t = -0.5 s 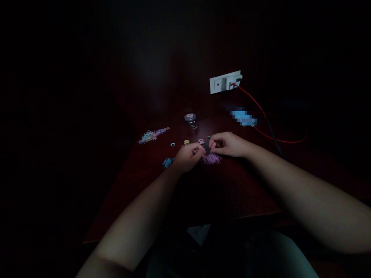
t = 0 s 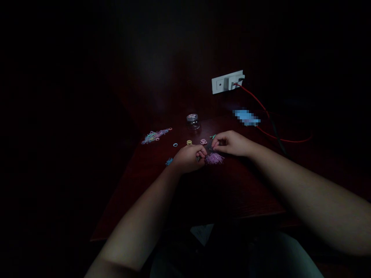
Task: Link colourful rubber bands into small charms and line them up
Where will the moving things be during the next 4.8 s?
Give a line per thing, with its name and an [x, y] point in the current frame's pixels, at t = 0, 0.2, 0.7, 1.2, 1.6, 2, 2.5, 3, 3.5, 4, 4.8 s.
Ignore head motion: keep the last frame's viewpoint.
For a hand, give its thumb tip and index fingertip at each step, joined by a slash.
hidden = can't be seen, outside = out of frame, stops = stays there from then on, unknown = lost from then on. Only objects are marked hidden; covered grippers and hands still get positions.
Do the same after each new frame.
small pink elastic ring: [158, 140] [158, 140] [158, 140] [158, 140] [158, 140] [158, 140] [158, 140] [158, 140] [158, 139] [196, 139] [207, 146]
left hand: [202, 160]/[206, 157] [202, 161]/[206, 157] [205, 160]/[207, 156] [206, 159]/[208, 156] [207, 159]/[208, 156] [200, 147]/[203, 149] [184, 142]/[186, 145] [159, 146]/[158, 143] [160, 142]/[160, 140] [197, 139]/[193, 135] [206, 150]/[210, 143]
right hand: [214, 149]/[213, 149] [215, 150]/[213, 149] [216, 152]/[213, 151] [214, 152]/[214, 152] [234, 114]/[230, 122] [270, 100]/[256, 112] [213, 145]/[212, 148] [211, 144]/[213, 146] [214, 137]/[214, 139] [209, 143]/[208, 142] [206, 147]/[211, 148]

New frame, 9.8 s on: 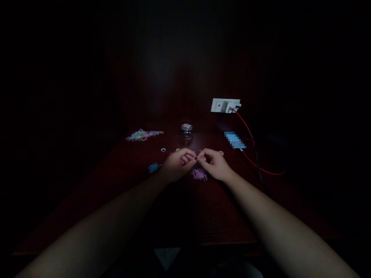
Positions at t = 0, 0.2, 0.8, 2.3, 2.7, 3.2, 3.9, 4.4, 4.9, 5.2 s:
small pink elastic ring: [197, 158] [197, 158] [197, 160] [197, 162] [197, 161] [196, 159] [195, 158] [195, 157] [195, 158] [185, 152]
left hand: [196, 161]/[196, 157] [196, 163]/[197, 157] [195, 163]/[197, 159] [196, 164]/[196, 158] [196, 163]/[196, 164] [195, 160]/[196, 162] [193, 160]/[195, 157] [194, 159]/[195, 158] [193, 158]/[193, 157] [185, 153]/[184, 151]
right hand: [197, 159]/[198, 161] [197, 159]/[199, 161] [196, 159]/[198, 164] [197, 160]/[198, 162] [198, 161]/[200, 162] [198, 158]/[199, 160] [197, 159]/[197, 160] [196, 159]/[198, 161] [198, 157]/[199, 161] [206, 148]/[204, 154]

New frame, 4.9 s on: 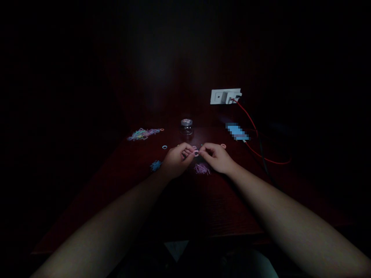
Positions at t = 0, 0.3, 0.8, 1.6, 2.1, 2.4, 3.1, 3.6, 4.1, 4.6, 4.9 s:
small pink elastic ring: [197, 154] [186, 148] [196, 145] [195, 148] hidden hidden hidden hidden hidden hidden hidden
left hand: [195, 154]/[194, 153] [186, 149]/[185, 147] [195, 143]/[195, 142] [194, 148]/[193, 147] [200, 149]/[198, 148] [198, 149]/[195, 148] [151, 148]/[150, 149] [149, 145]/[146, 140] [143, 142]/[144, 141] stops
right hand: [200, 152]/[201, 157] [207, 143]/[206, 149] [209, 142]/[206, 148] [207, 145]/[206, 151] [208, 143]/[206, 149] [208, 142]/[206, 149] [200, 151]/[202, 159] stops

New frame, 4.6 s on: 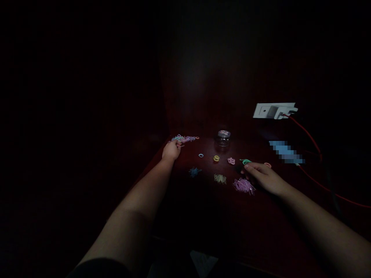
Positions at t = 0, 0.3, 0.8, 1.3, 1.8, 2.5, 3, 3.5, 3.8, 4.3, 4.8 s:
left hand: [180, 147]/[181, 146] [182, 147]/[182, 147] [182, 147]/[182, 147] [183, 147]/[181, 148] [184, 146]/[182, 147] [182, 144]/[181, 146] [179, 143]/[178, 146] [175, 147]/[176, 152] [185, 148]/[184, 154] [221, 141]/[219, 144] [233, 148]/[230, 149]
right hand: [244, 165]/[243, 175] [244, 164]/[244, 174] [244, 166]/[243, 174] [248, 164]/[246, 179] [250, 163]/[249, 181] [247, 161]/[252, 180] [243, 158]/[249, 179] [245, 154]/[248, 175] [243, 150]/[244, 170] [236, 131]/[236, 139] [234, 140]/[234, 146]

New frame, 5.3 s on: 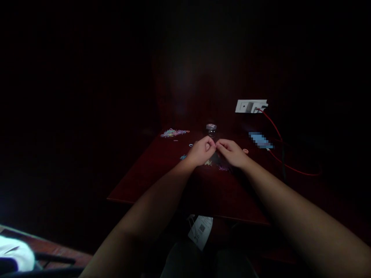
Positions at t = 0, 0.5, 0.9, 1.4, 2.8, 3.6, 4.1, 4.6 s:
right hand: [216, 146]/[218, 153] [219, 150]/[220, 155] [219, 151]/[219, 154] [219, 151]/[220, 155] [220, 150]/[220, 152] [219, 153]/[219, 153] stops

